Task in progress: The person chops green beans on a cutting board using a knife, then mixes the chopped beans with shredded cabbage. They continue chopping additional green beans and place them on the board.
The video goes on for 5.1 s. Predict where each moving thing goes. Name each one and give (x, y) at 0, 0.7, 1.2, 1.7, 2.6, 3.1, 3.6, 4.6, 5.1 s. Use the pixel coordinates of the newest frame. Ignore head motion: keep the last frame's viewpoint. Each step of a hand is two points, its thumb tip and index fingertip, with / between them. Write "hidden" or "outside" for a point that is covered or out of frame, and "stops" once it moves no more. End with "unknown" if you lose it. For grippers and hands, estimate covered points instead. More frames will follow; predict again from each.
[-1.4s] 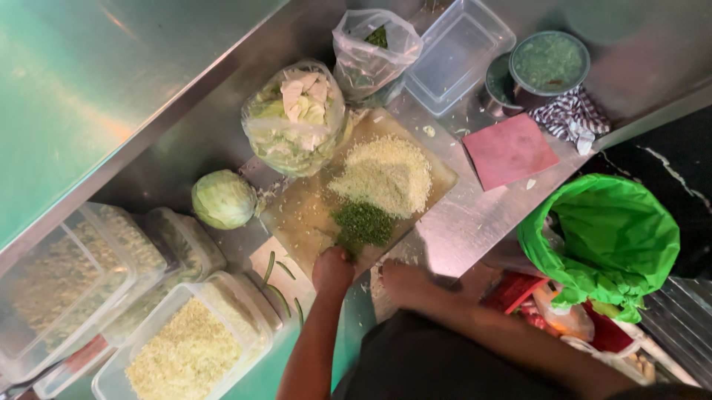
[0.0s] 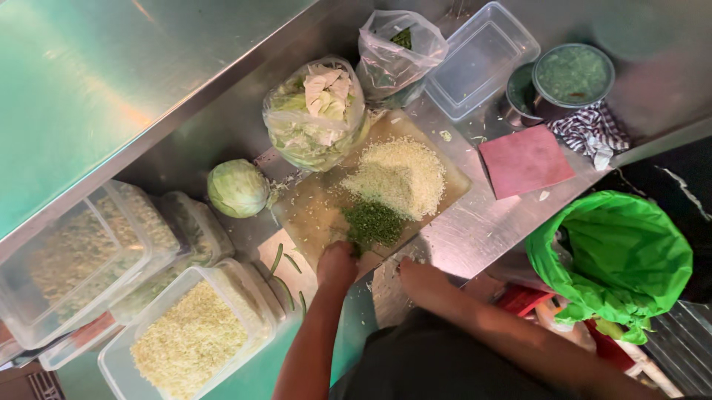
kitchen knife: (370, 250) (363, 252) (365, 246) (365, 255) (368, 257) (352, 237) (333, 254) (369, 259) (359, 252)
bunch of green beans: (353, 247) (355, 248) (358, 249) (356, 250) (356, 249) (346, 249) (333, 272) (345, 251) (345, 246)
left hand: (353, 261)/(352, 254) (358, 260)/(359, 255) (358, 259)/(354, 254) (358, 260)/(355, 257) (358, 257)/(355, 255) (348, 262)/(347, 259) (331, 259)/(331, 245) (347, 260)/(345, 254) (346, 259)/(348, 256)
right hand: (402, 271)/(406, 269) (390, 280)/(400, 274) (389, 273)/(398, 263) (391, 278)/(398, 274) (388, 281)/(398, 276) (382, 263)/(389, 280) (369, 281)/(379, 300) (390, 283)/(402, 279) (382, 283)/(393, 279)

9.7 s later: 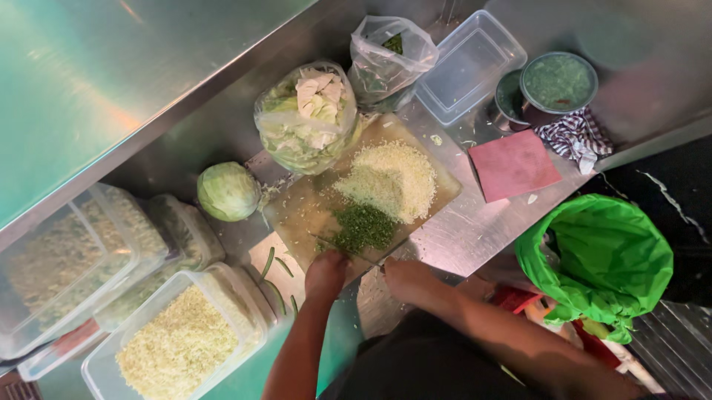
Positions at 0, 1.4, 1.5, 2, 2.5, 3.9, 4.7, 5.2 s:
kitchen knife: (356, 254) (362, 268) (358, 260) (361, 261) (358, 268) (362, 267) (360, 256) (360, 260)

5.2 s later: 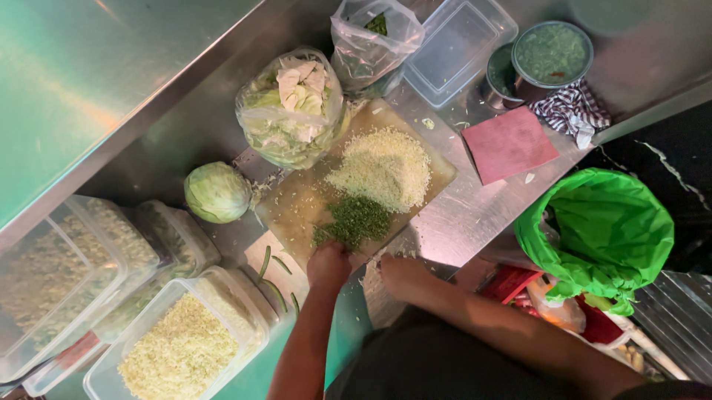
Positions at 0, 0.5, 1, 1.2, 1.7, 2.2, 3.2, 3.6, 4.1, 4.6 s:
bunch of green beans: (337, 244) (337, 246) (338, 246) (337, 243) (324, 239) (326, 242) (338, 245) (340, 248) (339, 246) hidden
left hand: (345, 255)/(345, 255) (346, 255)/(345, 255) (344, 254)/(344, 252) (346, 255)/(345, 255) (305, 257)/(308, 240) (332, 253)/(333, 248) (344, 257)/(345, 255) (345, 258)/(346, 256) (346, 260)/(347, 258) (343, 273)/(324, 251)
right hand: (384, 277)/(391, 270) (385, 274)/(391, 271) (387, 280)/(393, 274) (387, 279)/(394, 272) (382, 279)/(392, 271) (383, 277)/(393, 271) (388, 279)/(395, 274) (387, 276)/(394, 271) (382, 279)/(391, 269) (390, 263)/(401, 261)

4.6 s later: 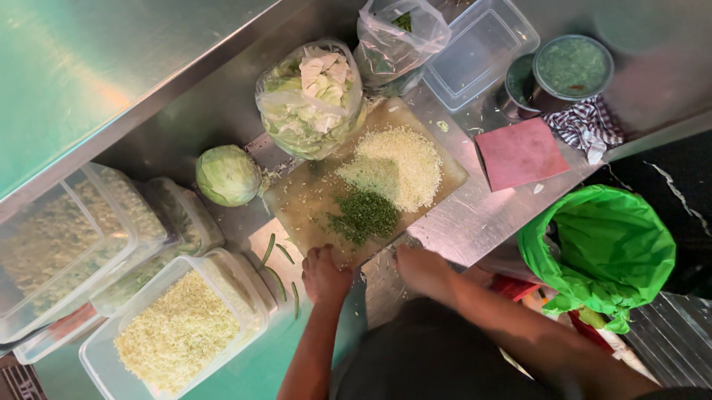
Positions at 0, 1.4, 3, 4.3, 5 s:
kitchen knife: (368, 238) (359, 240) hidden (446, 208) (446, 208)
pile of chopped green beans: (365, 216) (365, 216) (365, 216) (333, 217) (364, 195)
left hand: (347, 270)/(331, 246) (328, 251)/(332, 241) (281, 336)/(278, 327) (244, 371)/(264, 365) (329, 309)/(320, 299)
right hand: (395, 264)/(405, 263) (383, 268)/(390, 264) (451, 233)/(457, 220) (325, 232)/(323, 213) (373, 178)/(373, 154)

